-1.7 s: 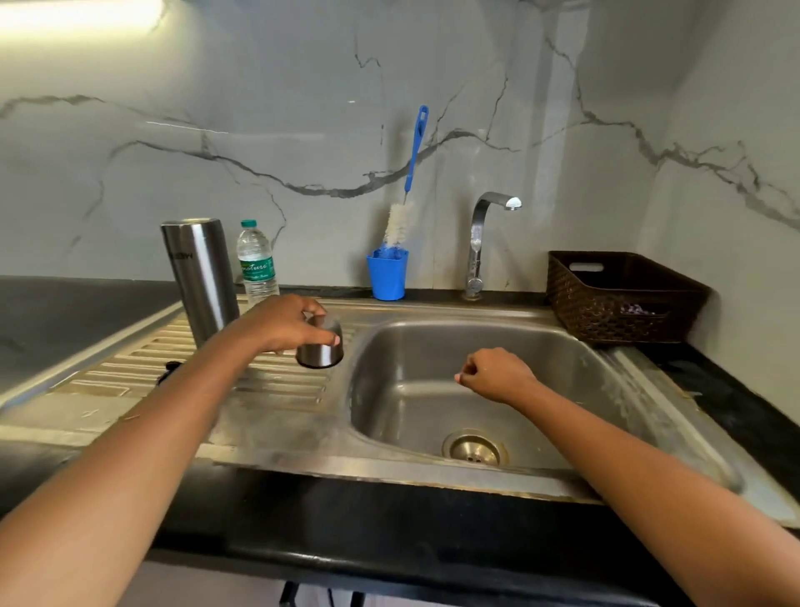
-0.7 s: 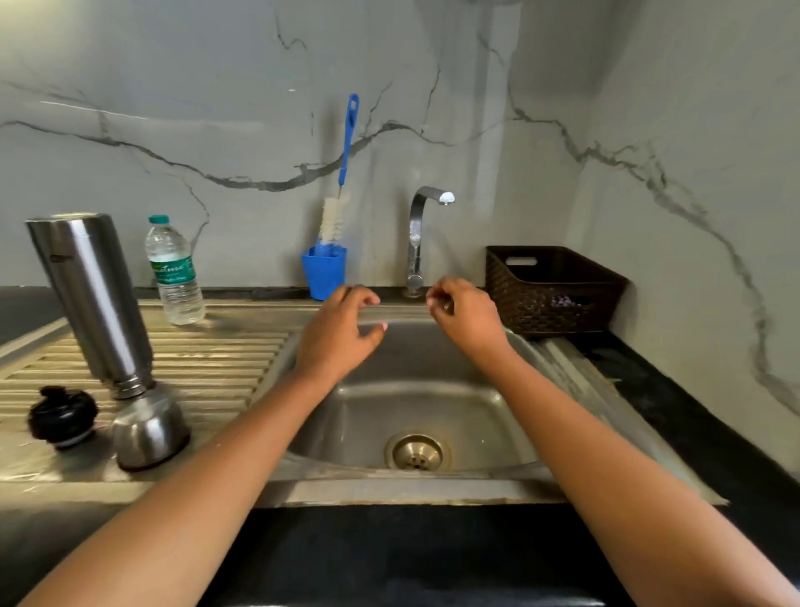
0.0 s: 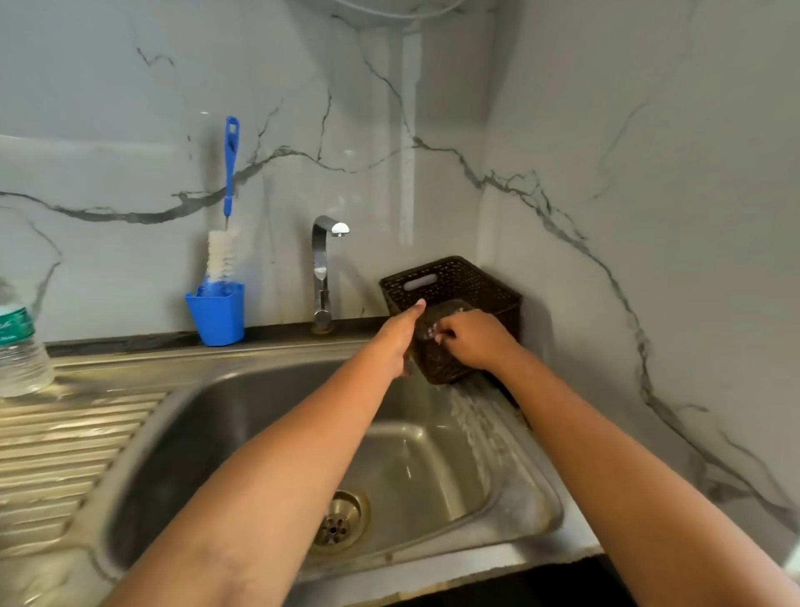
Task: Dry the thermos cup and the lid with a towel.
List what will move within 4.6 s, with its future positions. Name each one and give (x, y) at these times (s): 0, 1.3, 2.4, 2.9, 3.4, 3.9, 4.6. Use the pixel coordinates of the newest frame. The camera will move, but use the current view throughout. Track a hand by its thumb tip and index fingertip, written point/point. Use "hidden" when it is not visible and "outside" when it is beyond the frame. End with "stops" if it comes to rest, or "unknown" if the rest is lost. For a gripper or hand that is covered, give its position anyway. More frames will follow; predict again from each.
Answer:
black thermos lid: outside outside outside outside outside outside (243, 408)
purple checkered towel: (434, 332) (496, 271) (297, 362) (84, 460) (76, 501) (166, 426) (289, 394)
left hand: (428, 303)/(428, 324) (421, 313)/(421, 306) (293, 301)/(293, 296) outside outside outside/(10, 337) (255, 404)/(250, 394)
right hand: (439, 335)/(435, 336) (506, 249)/(519, 235) (328, 344)/(329, 332) (207, 387)/(202, 375) (213, 412)/(216, 389) (270, 362)/(281, 338) (330, 362)/(326, 345)

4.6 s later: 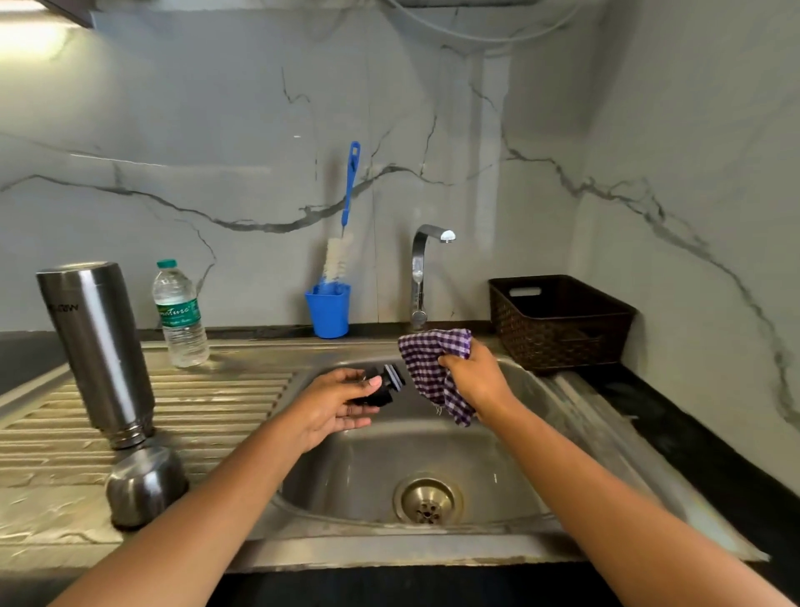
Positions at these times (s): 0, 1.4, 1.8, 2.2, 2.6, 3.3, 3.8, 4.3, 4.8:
black thermos lid: (379, 384) (382, 366) (397, 376) (395, 377) (400, 374) (389, 354) (391, 369) (393, 359) (380, 365)
purple checkered towel: (438, 369) (420, 403) (423, 390) (419, 383) (431, 387) (428, 383) (450, 403) (428, 382) (445, 375)
left hand: (381, 385)/(375, 377) (395, 381)/(391, 346) (403, 374)/(406, 360) (398, 373)/(405, 362) (406, 375)/(405, 352) (383, 353)/(379, 348) (384, 364)/(389, 360) (386, 356)/(386, 354) (370, 346)/(369, 350)
right hand: (444, 354)/(438, 339) (402, 356)/(403, 349) (412, 355)/(412, 350) (405, 357)/(410, 351) (420, 332)/(422, 345) (415, 348)/(415, 317) (431, 361)/(423, 348) (411, 351)/(407, 317) (446, 332)/(440, 319)

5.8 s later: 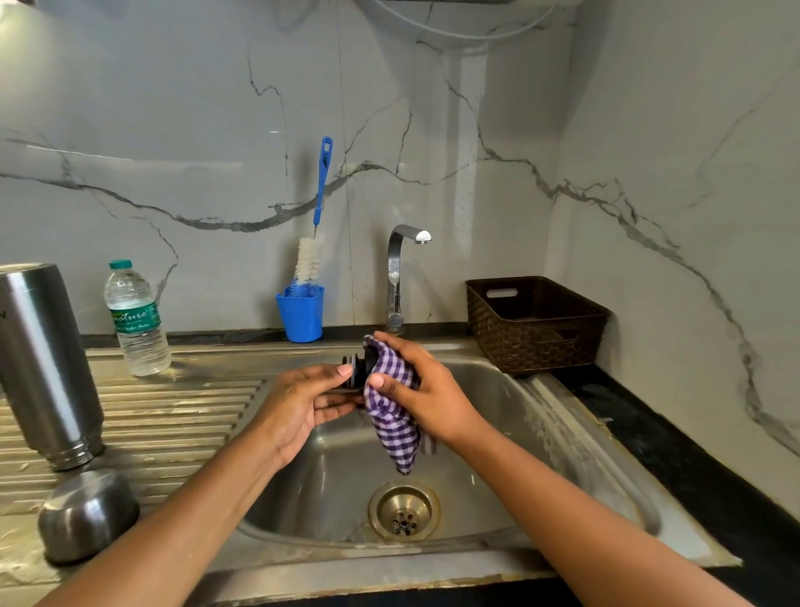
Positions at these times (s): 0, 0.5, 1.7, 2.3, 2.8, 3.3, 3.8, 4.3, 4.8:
black thermos lid: (359, 370) (355, 380) (368, 374) (357, 365) (365, 377) (370, 363) (370, 380) (359, 380) (366, 387)
purple checkered towel: (392, 407) (381, 380) (412, 419) (407, 384) (409, 403) (431, 380) (416, 408) (436, 376) (411, 401)
left hand: (350, 373)/(361, 370) (356, 380)/(358, 366) (351, 385)/(353, 357) (335, 366)/(349, 365) (354, 377)/(359, 378) (356, 384)/(359, 377) (360, 398)/(368, 385) (366, 408)/(355, 365) (378, 419)/(363, 358)
right hand: (370, 376)/(374, 330) (368, 397)/(358, 339) (386, 386)/(378, 360) (391, 374)/(380, 329) (397, 373)/(394, 348) (429, 336)/(427, 318) (399, 364)/(394, 344) (437, 327)/(431, 308) (410, 369)/(382, 341)

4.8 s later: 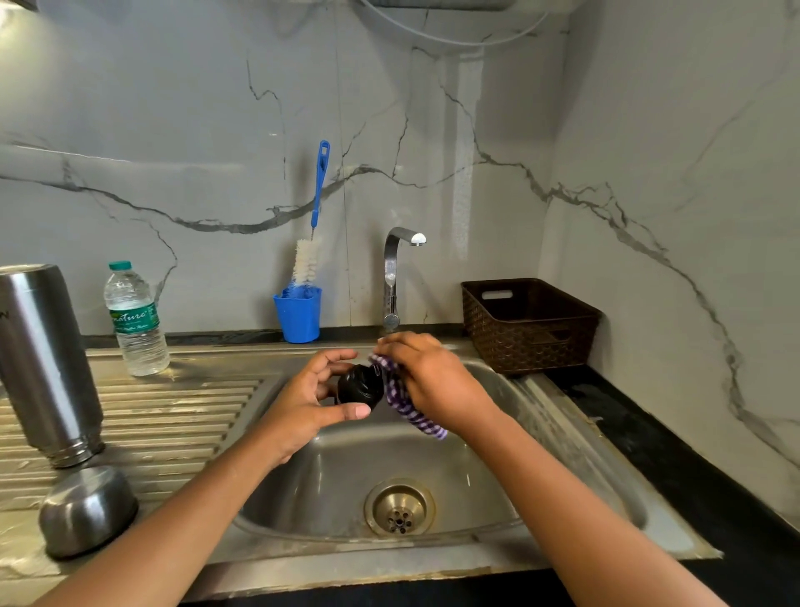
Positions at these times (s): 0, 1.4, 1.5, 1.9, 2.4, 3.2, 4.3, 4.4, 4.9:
black thermos lid: (360, 386) (333, 403) (337, 386) (348, 378) (352, 370) (357, 375) (330, 358) (325, 358) (346, 373)
purple checkered towel: (405, 399) (425, 397) (425, 390) (415, 394) (388, 417) (382, 400) (369, 405) (387, 419) (393, 422)
left hand: (372, 417)/(358, 358) (351, 409)/(336, 369) (350, 398)/(343, 368) (346, 393)/(345, 364) (360, 390)/(355, 351) (356, 379)/(369, 374) (315, 361)/(330, 351) (310, 361)/(326, 351) (348, 394)/(343, 343)
right hand: (403, 368)/(376, 341) (415, 365)/(402, 332) (420, 357)/(408, 324) (409, 349)/(402, 332) (370, 364)/(368, 352) (356, 380)/(370, 343) (358, 381)/(348, 336) (367, 388)/(353, 347) (370, 379)/(364, 346)

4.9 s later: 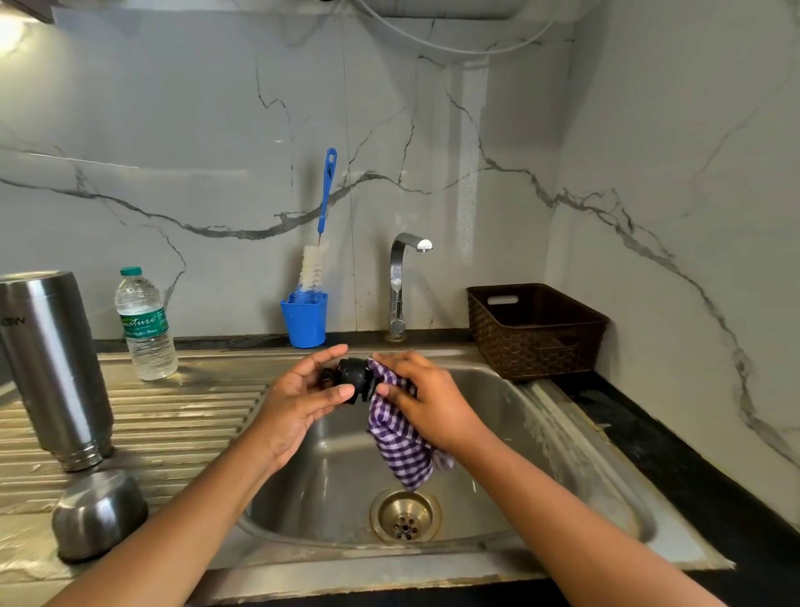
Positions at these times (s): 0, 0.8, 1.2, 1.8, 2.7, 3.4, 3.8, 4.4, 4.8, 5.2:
black thermos lid: (354, 379) (345, 402) (365, 388) (353, 387) (370, 399) (381, 376) (380, 383) (385, 379) (385, 372) (364, 365)
purple checkered towel: (400, 428) (450, 423) (455, 415) (462, 406) (420, 427) (430, 408) (407, 427) (428, 425) (418, 430) (434, 429)
left hand: (356, 400)/(350, 349) (355, 408)/(349, 388) (348, 416)/(385, 363) (335, 397)/(370, 375) (370, 385)/(377, 381) (363, 389)/(364, 365) (374, 402)/(376, 370) (371, 396)/(372, 362) (389, 407)/(372, 340) (374, 396)/(356, 345)
right hand: (378, 385)/(371, 351) (431, 372)/(430, 360) (439, 365)/(438, 351) (447, 356)/(450, 339) (390, 382)/(387, 363) (419, 353)/(414, 338) (402, 347)/(393, 363) (406, 340)/(429, 377) (403, 370)/(397, 382) (410, 357)/(411, 391)

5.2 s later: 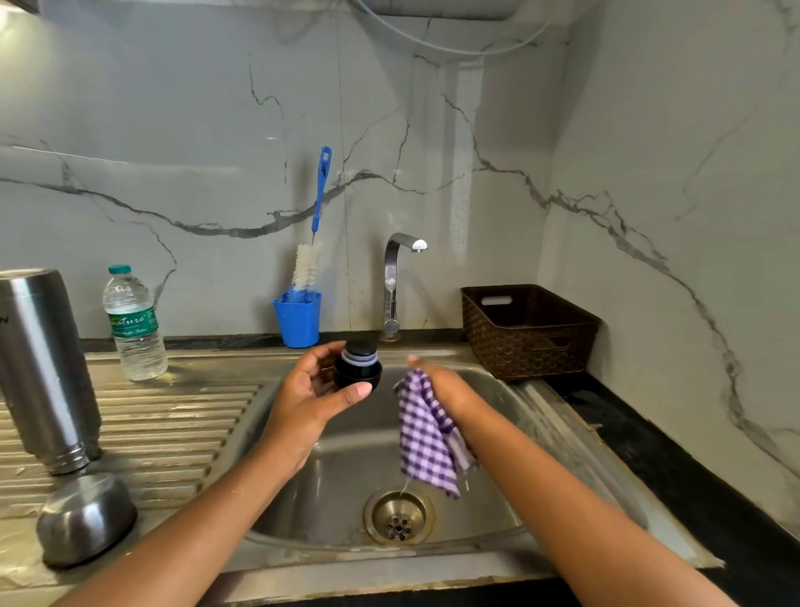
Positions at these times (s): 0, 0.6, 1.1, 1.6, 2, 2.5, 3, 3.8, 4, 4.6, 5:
black thermos lid: (359, 367) (355, 379) (361, 384) (357, 388) (350, 400) (332, 362) (349, 362) (324, 370) (331, 397) (20, 401) outside
purple checkered towel: (429, 431) (397, 398) (428, 402) (409, 437) (394, 420) (395, 401) (406, 426) (412, 426) (428, 419) (287, 437) (252, 467)
left hand: (370, 397)/(351, 346) (368, 403)/(354, 359) (363, 394)/(357, 362) (363, 398)/(358, 362) (355, 392)/(354, 380) (318, 352)/(329, 360) (343, 380)/(335, 345) (331, 374)/(318, 338) (343, 418)/(344, 351) (34, 425)/(58, 361) outside
right hand: (405, 358)/(406, 392) (372, 380)/(365, 341) (406, 371)/(391, 345) (393, 387)/(380, 377) (380, 398)/(362, 374) (386, 401)/(366, 381) (389, 381)/(372, 376) (391, 376)/(379, 361) (412, 369)/(404, 352) (283, 381)/(284, 374) (249, 410)/(251, 405)

